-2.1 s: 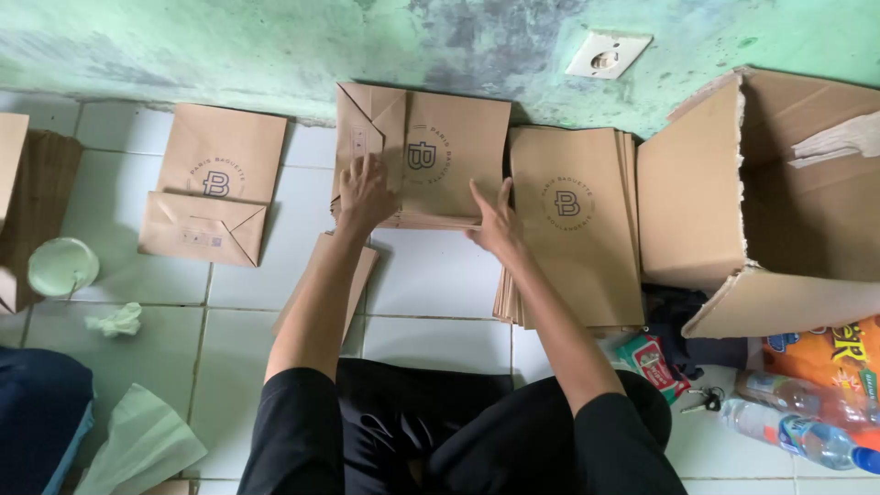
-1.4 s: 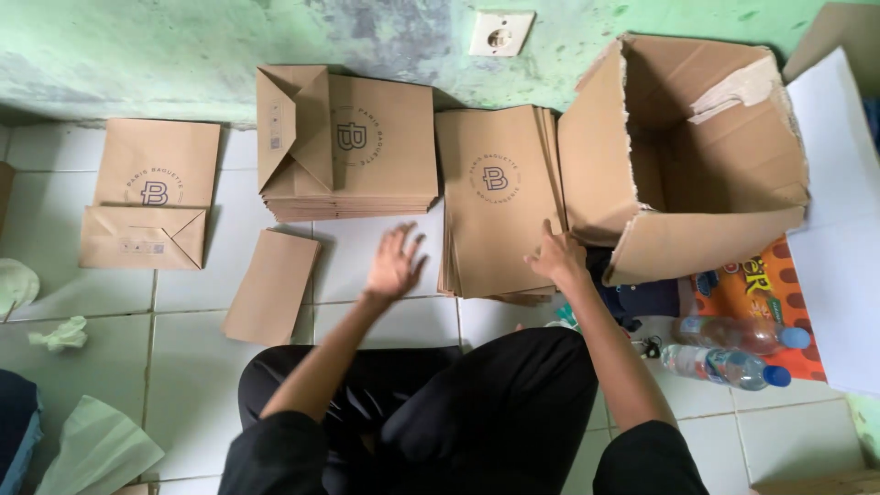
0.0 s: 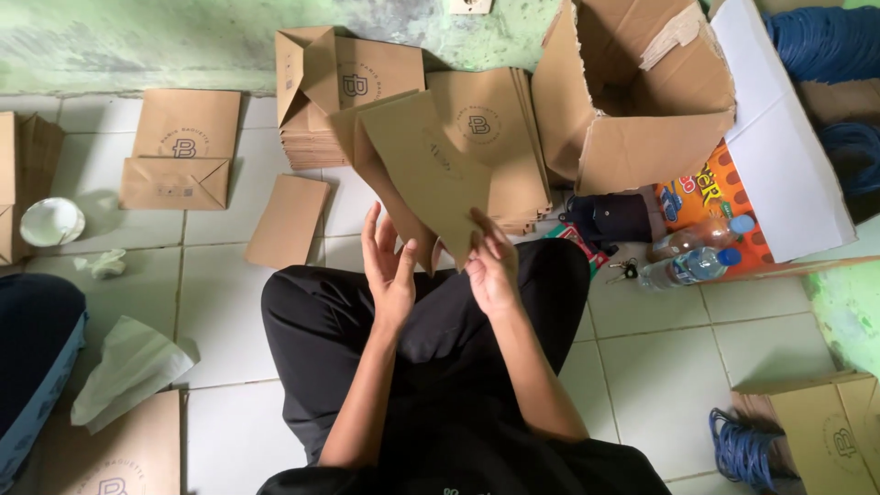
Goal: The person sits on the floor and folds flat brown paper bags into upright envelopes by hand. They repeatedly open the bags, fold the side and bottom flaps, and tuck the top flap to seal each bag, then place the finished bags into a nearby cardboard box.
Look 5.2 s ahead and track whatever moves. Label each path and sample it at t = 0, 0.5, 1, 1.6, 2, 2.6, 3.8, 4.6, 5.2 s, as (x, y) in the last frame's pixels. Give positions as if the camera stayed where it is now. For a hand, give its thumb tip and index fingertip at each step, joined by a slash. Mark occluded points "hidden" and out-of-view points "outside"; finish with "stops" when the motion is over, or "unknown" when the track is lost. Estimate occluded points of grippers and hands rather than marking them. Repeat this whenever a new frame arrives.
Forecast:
brown paper bag with logo: (417, 172) (377, 220) (413, 211) (398, 164) (430, 149) (431, 161) (406, 166) (413, 162) (450, 190)
left hand: (414, 242)/(374, 203) (372, 279)/(382, 250) (390, 267)/(394, 228) (403, 224)/(393, 206) (412, 199)/(405, 203) (395, 220)/(392, 209) (366, 209)/(358, 214) (390, 222)/(367, 210) (403, 207)/(396, 210)
right hand: (481, 235)/(481, 212) (407, 295)/(400, 265) (388, 331)/(396, 254) (444, 210)/(422, 198) (448, 189)/(419, 178) (431, 214)/(432, 210) (455, 219)/(484, 202) (474, 252)/(482, 231) (468, 293)/(487, 261)

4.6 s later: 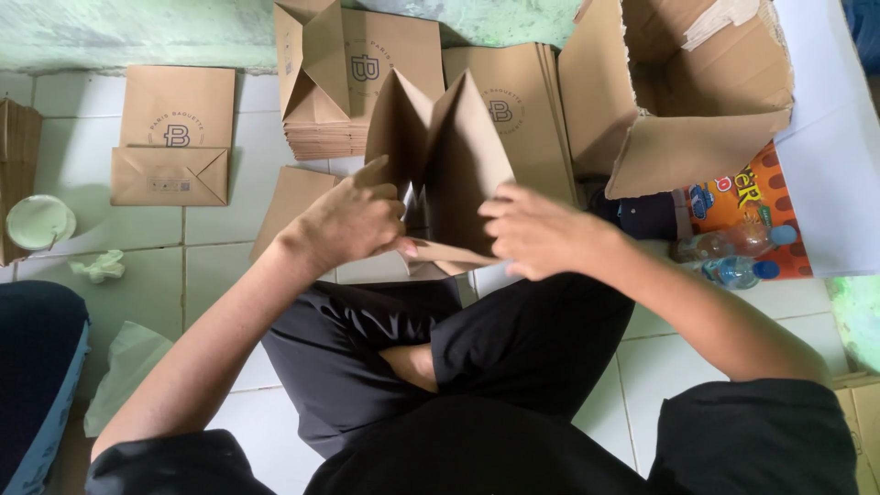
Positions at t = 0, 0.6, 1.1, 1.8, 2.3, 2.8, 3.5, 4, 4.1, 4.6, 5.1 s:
brown paper bag with logo: (437, 176) (479, 211) (466, 190) (449, 191) (436, 192) (443, 191) (422, 192) (436, 177) stops
left hand: (414, 248)/(387, 232) (428, 234)/(421, 238) (422, 202)/(398, 189) (436, 255)/(424, 235) (412, 258)/(406, 241) (421, 256)/(413, 233) (419, 267)/(405, 236) (425, 263)/(426, 260) (424, 262)/(425, 264) (432, 268)/(438, 264) (409, 269)/(413, 266)
right hand: (503, 277)/(512, 254) (497, 325)/(516, 285) (498, 229)/(551, 225) (496, 206)/(496, 198) (463, 256)/(468, 238) (466, 251)/(467, 244) (479, 259)/(480, 252) (458, 260)/(451, 252) (458, 262)/(453, 254) (442, 262)/(444, 262) (435, 262)/(435, 262)

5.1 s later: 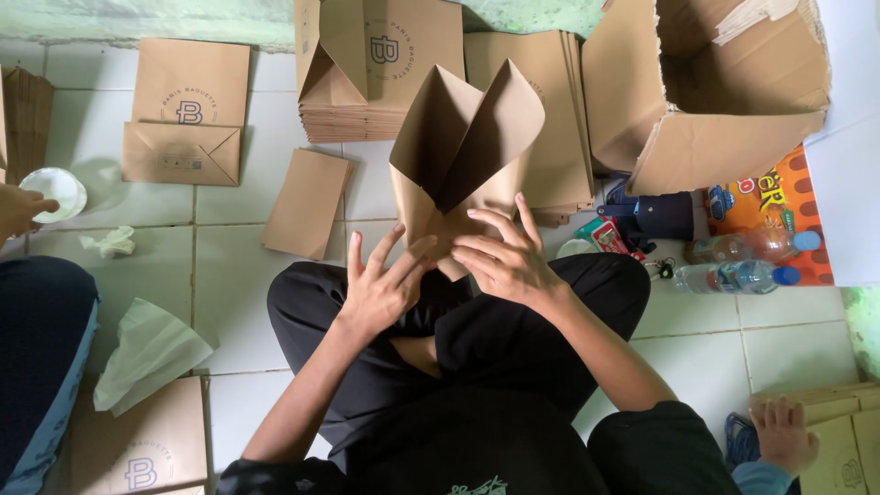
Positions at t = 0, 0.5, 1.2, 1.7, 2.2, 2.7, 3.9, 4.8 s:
brown paper bag with logo: (461, 165) (454, 161) (462, 166) (420, 179) (418, 181) (427, 173) (413, 177) (395, 188)
left hand: (428, 261)/(432, 258) (433, 265)/(435, 263) (470, 263)/(447, 234) (419, 260)/(425, 265) (441, 256)/(444, 248) (451, 255)/(441, 259) (435, 253)/(436, 255) (416, 241)/(408, 249)
right hand: (454, 255)/(454, 255) (494, 243)/(489, 243) (515, 240)/(496, 246) (504, 230)/(488, 222) (451, 260)/(455, 249) (450, 260)/(452, 258) (452, 260)/(447, 257) (477, 259)/(471, 260)

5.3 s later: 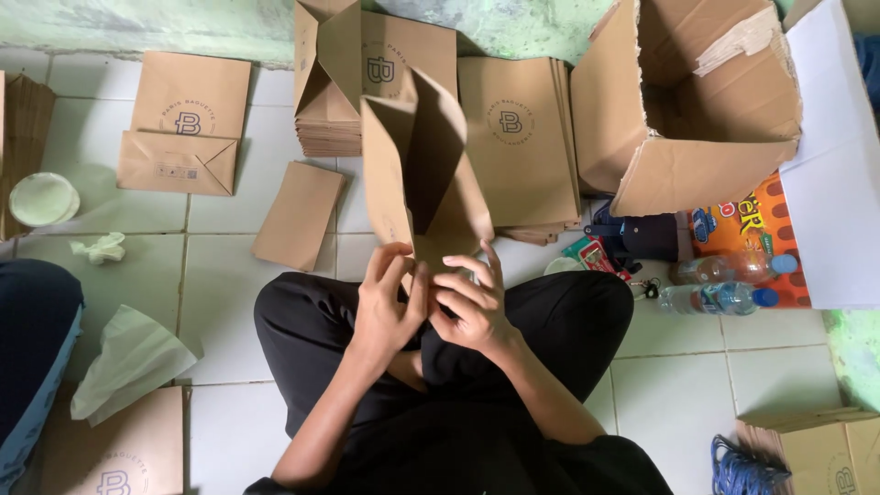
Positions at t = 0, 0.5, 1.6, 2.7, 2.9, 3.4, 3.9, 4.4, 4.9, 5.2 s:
brown paper bag with logo: (424, 179) (471, 231) stops
left hand: (421, 265)/(416, 274) (378, 213)/(384, 218) (460, 270)/(455, 267) (463, 272)/(443, 277) (458, 268)/(440, 264) (441, 266)/(436, 268) (460, 273)/(449, 264) (463, 275)/(466, 272) (454, 274)/(468, 265) (450, 278)/(455, 275)
right hand: (426, 291)/(431, 300) (483, 284)/(473, 263) (498, 273)/(502, 275) (532, 275)/(534, 279) (537, 269)/(541, 275) (533, 267)/(533, 271) (485, 268)/(477, 267) (473, 268)/(474, 270) stops

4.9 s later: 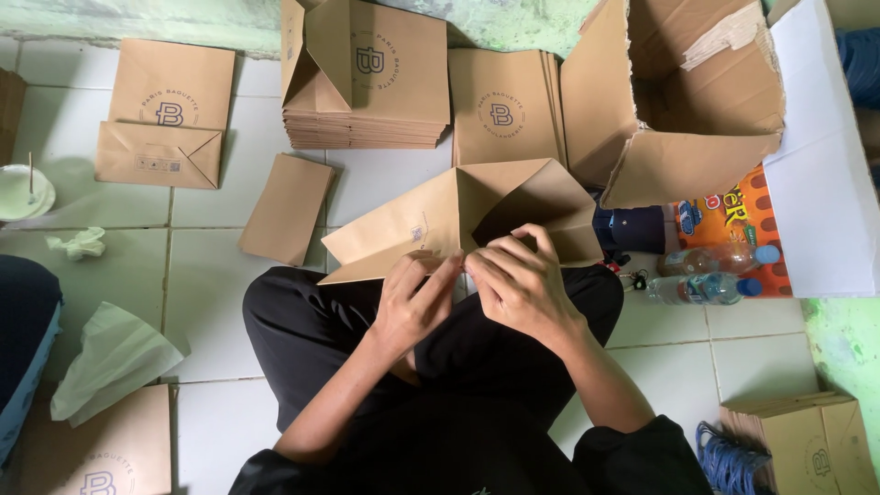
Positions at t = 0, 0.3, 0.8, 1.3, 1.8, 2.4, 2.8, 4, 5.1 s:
brown paper bag with logo: (465, 223) (463, 218) (470, 206) (476, 203) (485, 201) (466, 196) (446, 201) (416, 187) (433, 177)
left hand: (448, 265)/(462, 257) (444, 270)/(449, 267) (483, 295)/(474, 275) (456, 279)/(450, 260) (468, 281)/(461, 245) (425, 258)/(404, 235) (408, 283)/(383, 270) (398, 251)/(385, 203) (391, 233)/(387, 209)
right hand: (472, 258)/(466, 264) (472, 262)/(467, 262) (501, 232)/(496, 226) (478, 250)/(474, 180) (486, 250)/(488, 258) (465, 267)/(482, 247) (470, 271)/(497, 253) (445, 251)/(447, 200) (451, 247)/(457, 179)

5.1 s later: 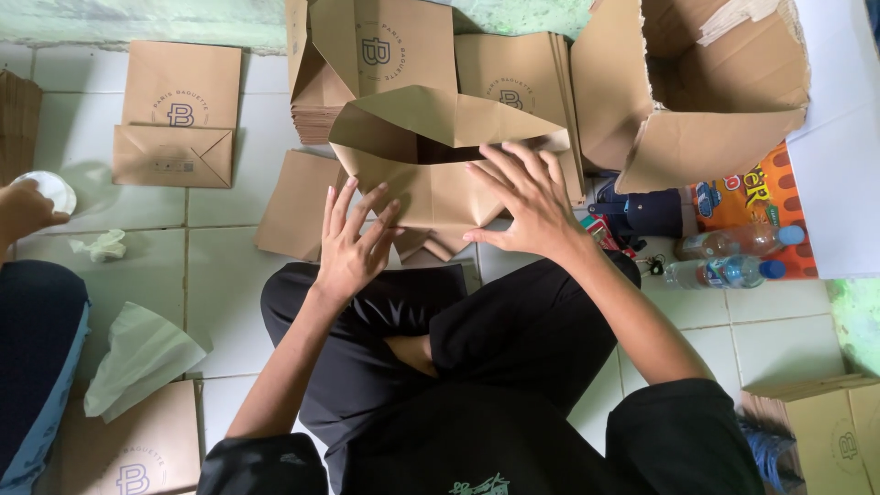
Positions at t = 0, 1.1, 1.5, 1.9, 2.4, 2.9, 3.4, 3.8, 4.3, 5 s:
brown paper bag with logo: (443, 168) (436, 165) (438, 163) (438, 163) (428, 169) (451, 157) (453, 170) (451, 172) (441, 179) (404, 181)
left hand: (403, 225)/(397, 202) (392, 229)/(395, 227) (424, 228)/(422, 219) (424, 228)/(421, 228) (416, 231)/(417, 232) (454, 246)/(452, 233) (449, 248)/(447, 245) (446, 251)/(441, 253) (438, 263)/(429, 268) (472, 294)/(469, 275)
right hand: (463, 237)/(467, 168) (457, 238)/(458, 204) (451, 234)/(449, 213) (440, 232)/(439, 227) (461, 242)/(461, 206) (477, 233)/(476, 225) (471, 241)/(477, 243) (463, 249)/(458, 251) (498, 230)/(511, 232) (478, 229)/(472, 187)

